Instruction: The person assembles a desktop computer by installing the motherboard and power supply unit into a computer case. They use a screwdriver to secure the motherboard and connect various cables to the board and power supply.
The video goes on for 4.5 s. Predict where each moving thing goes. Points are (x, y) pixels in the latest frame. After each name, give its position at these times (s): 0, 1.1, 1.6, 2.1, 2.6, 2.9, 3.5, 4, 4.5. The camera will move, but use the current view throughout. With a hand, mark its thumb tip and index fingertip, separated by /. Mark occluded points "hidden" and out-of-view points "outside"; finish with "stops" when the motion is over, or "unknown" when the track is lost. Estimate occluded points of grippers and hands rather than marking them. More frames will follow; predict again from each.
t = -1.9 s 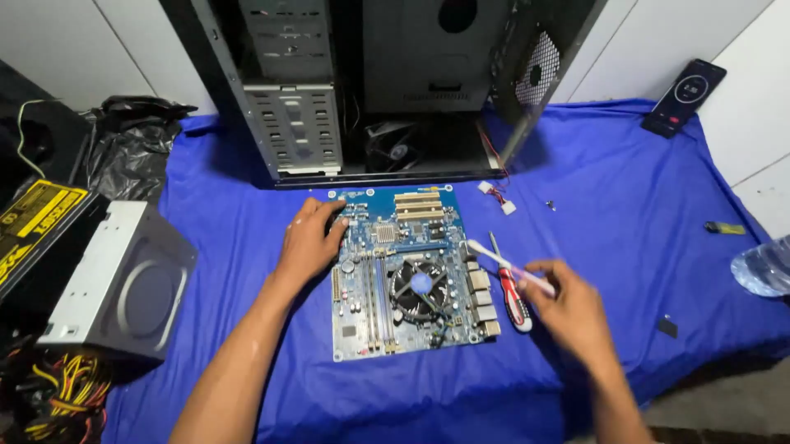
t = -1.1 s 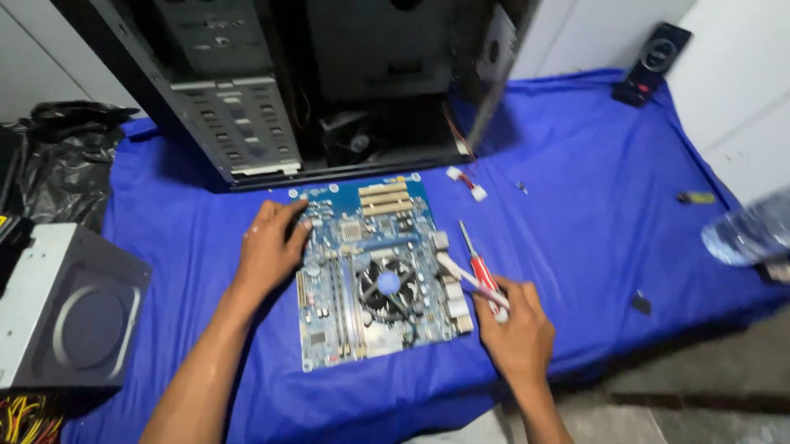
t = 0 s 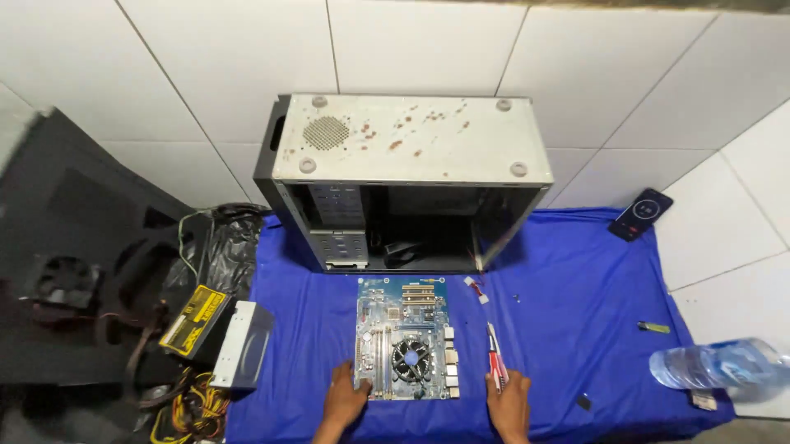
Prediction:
blue motherboard with CPU cooler: (405, 338) (413, 369) (401, 363) (405, 354) (401, 357) (402, 359) (485, 365) (594, 337) (568, 339)
pink and white toothbrush: (497, 354) (477, 355) (470, 311) (464, 323) (522, 287) (512, 306) (572, 361) (682, 320) (638, 315)
black case fan with cable: (402, 253) (402, 253) (402, 253) (402, 253) (402, 253) (402, 253) (402, 253) (402, 253) (421, 264)
left hand: (370, 378)/(353, 359) (372, 398)/(361, 392) (349, 395)/(336, 390) (355, 379)/(356, 378) (354, 381)/(351, 382) (352, 389)/(338, 385) (444, 400)/(443, 380) (460, 325)/(459, 316) (404, 269)/(410, 270)
right hand: (488, 377)/(505, 374) (465, 381)/(470, 378) (477, 332)/(477, 328) (480, 339)/(485, 337) (523, 306)/(528, 303) (507, 327)/(500, 326) (556, 383)/(550, 389) (666, 342)/(668, 349) (631, 332)/(635, 339)

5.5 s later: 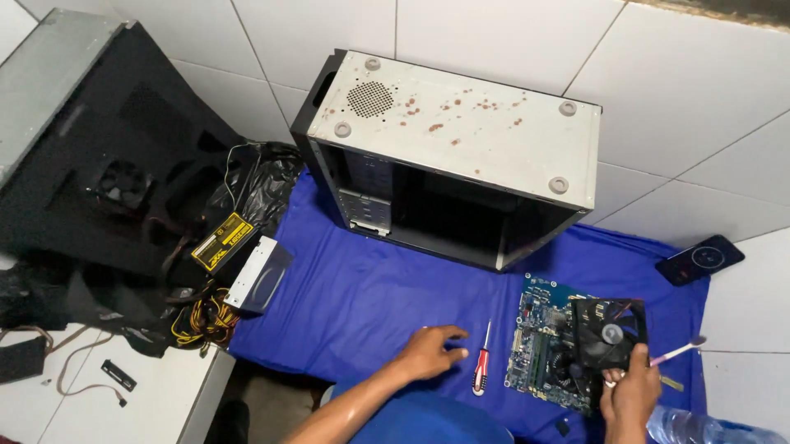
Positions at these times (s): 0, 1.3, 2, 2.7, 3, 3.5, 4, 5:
pink and white toothbrush: (668, 356) hidden (560, 255) (523, 254) (522, 252) (538, 327) (529, 330) (526, 316)
open beige and black computer case: (447, 175) (440, 174) (410, 245) (397, 273) (394, 274) (410, 277) stops
black case fan with cable: (611, 333) (560, 336) stops
silver optical drive: (258, 275) (258, 275) (258, 275) (258, 275) (258, 275) (266, 269) (268, 269) (257, 321)
left hand: (466, 353)/(467, 334) (341, 187)/(318, 169) (312, 211)/(290, 187) (327, 228)/(309, 211) (326, 226)/(307, 213) (260, 233)/(253, 221) (251, 290)/(237, 271) (213, 324)/(231, 306)
right hand: (639, 346)/(631, 356) (540, 245)/(540, 248) (534, 276)/(540, 281) (500, 283)/(508, 283) (501, 272)/(516, 278) (502, 340)/(524, 352) (500, 344)/(521, 354) (502, 337)/(525, 344)

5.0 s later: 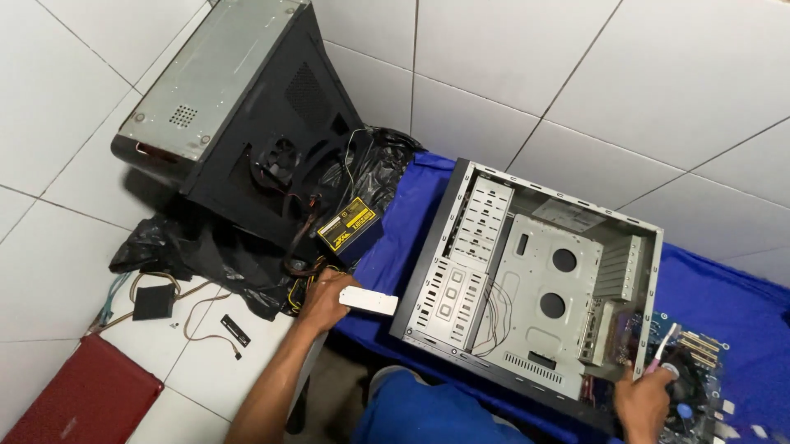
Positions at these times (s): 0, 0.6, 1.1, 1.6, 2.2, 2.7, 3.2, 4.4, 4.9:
pink and white toothbrush: (660, 350) (660, 351) (661, 349) (450, 339) (451, 337) (471, 323) (472, 329) (483, 316) (515, 322)
open beige and black computer case: (528, 290) (530, 287) (527, 283) (519, 278) (519, 275) (517, 282) (523, 286) stops
silver optical drive: (367, 303) (378, 304) (377, 307) (377, 304) (381, 305) (382, 304) (387, 310) hidden hidden
left hand: (343, 304)/(361, 290) (361, 311)/(381, 296) (361, 316)/(373, 294) (367, 315)/(374, 296) (372, 316)/(376, 298) (377, 317)/(388, 296) (380, 320)/(395, 299) (369, 299)/(385, 273) (361, 241)/(344, 193)
right hand: (629, 366)/(653, 378) (629, 367)/(651, 377) (625, 359)/(646, 372) (450, 367)/(472, 364) (447, 368)/(467, 363) (448, 359)/(474, 356) (452, 369)/(471, 348) (477, 345)/(484, 346) (499, 338)/(501, 343)

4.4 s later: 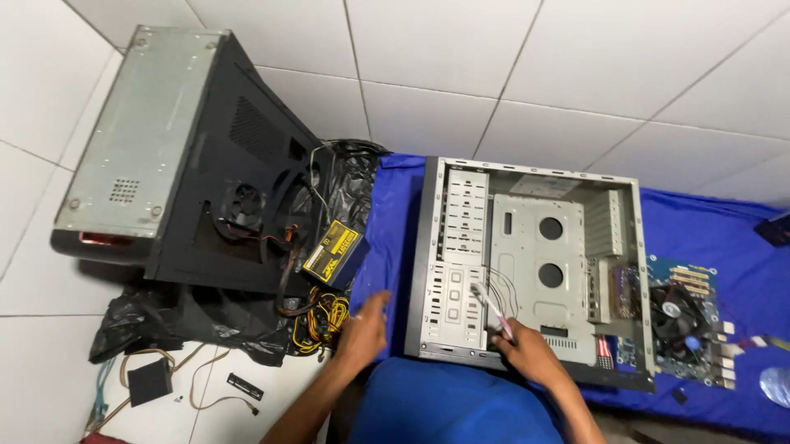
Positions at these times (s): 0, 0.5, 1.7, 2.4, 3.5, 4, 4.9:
pink and white toothbrush: (492, 308) (525, 307) outside (700, 330) hidden (735, 272) (639, 297)
black power supply with yellow label and cables: (336, 255) (342, 244) outside (698, 157) (660, 279) (721, 310) (637, 322)
left hand: (377, 322)/(386, 292) (352, 264)/(322, 220) outside (604, 164)/(637, 171) (606, 295)/(660, 344) (559, 323)/(570, 294) (557, 296)/(554, 296)
right hand: (495, 339)/(501, 338) (514, 327)/(517, 331) (725, 355)/(770, 277) (671, 363)/(648, 313) (708, 316)/(708, 241) (710, 364)/(764, 262) (633, 353)/(642, 297)

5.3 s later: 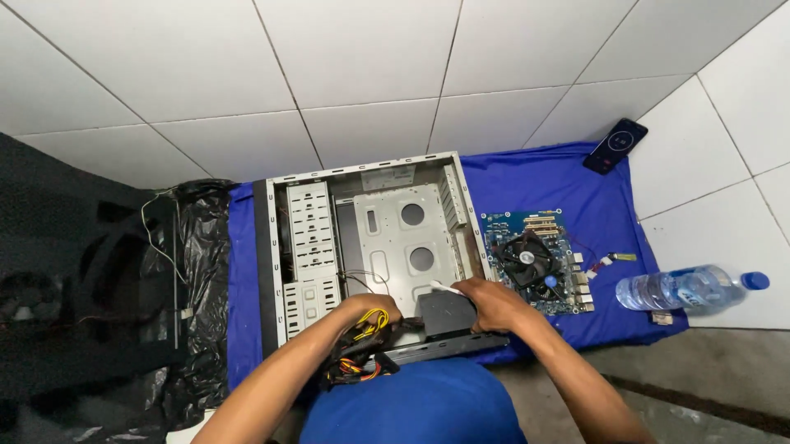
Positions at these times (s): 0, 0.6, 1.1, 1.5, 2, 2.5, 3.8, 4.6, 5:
blue motherboard with CPU cooler: (535, 263) (535, 263) (535, 263) (535, 263) (535, 263) (535, 263) (535, 263) (573, 211) (519, 174)
pink and white toothbrush: (449, 290) (461, 297) (403, 295) (355, 319) (405, 280) (472, 280) (597, 271) (652, 210) (642, 161)
black case fan with cable: (526, 258) (526, 258) (526, 258) (526, 258) (526, 258) (526, 258) (585, 233) (292, 300) (310, 321)
black power supply with yellow label and cables: (447, 312) (455, 327) stops
left hand: (392, 326)/(389, 329) (395, 337)/(394, 338) (351, 280)/(351, 299) (340, 348)/(351, 327) (373, 299)/(389, 272) (358, 307)/(359, 307) (594, 269)/(563, 206) (318, 339)/(255, 262) (326, 360)/(300, 291)
right hand: (478, 334)/(456, 287) (481, 313)/(473, 297) (409, 307)/(405, 306) (353, 352)/(342, 297) (412, 312)/(408, 282) (469, 293)/(460, 289) (583, 289)/(593, 292) (621, 245)/(646, 244) (598, 206)/(614, 210)

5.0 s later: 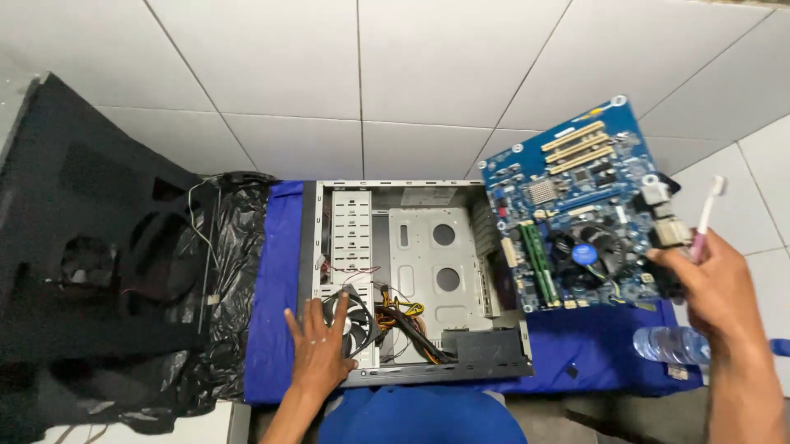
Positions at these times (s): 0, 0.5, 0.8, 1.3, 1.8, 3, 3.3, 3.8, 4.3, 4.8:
blue motherboard with CPU cooler: (578, 212) (488, 251) (464, 256) (441, 247) (423, 243) (463, 253) (443, 253) (433, 256) (435, 250) (440, 253)
pink and white toothbrush: (706, 218) (524, 192) (490, 168) (555, 151) (496, 248) (562, 286) (534, 287) (499, 294) (431, 334) (390, 329)
black case fan with cable: (347, 324) (329, 313) stops
left hand: (355, 365)/(344, 293) (448, 230)/(434, 177) (449, 224)/(429, 216) (376, 234)/(380, 263) (364, 240)/(372, 269) (483, 220)/(462, 186) (470, 312)/(463, 243) (441, 295)/(447, 246) (442, 290)/(449, 248) (453, 288)/(457, 244)
right hand: (656, 254)/(671, 260) (525, 243)/(543, 223) (511, 216)/(516, 195) (526, 169)/(528, 168) (479, 263)/(477, 255) (520, 272)/(519, 285) (501, 275)/(494, 284) (478, 278)/(478, 290) (455, 341)/(441, 334) (382, 339)/(389, 344)

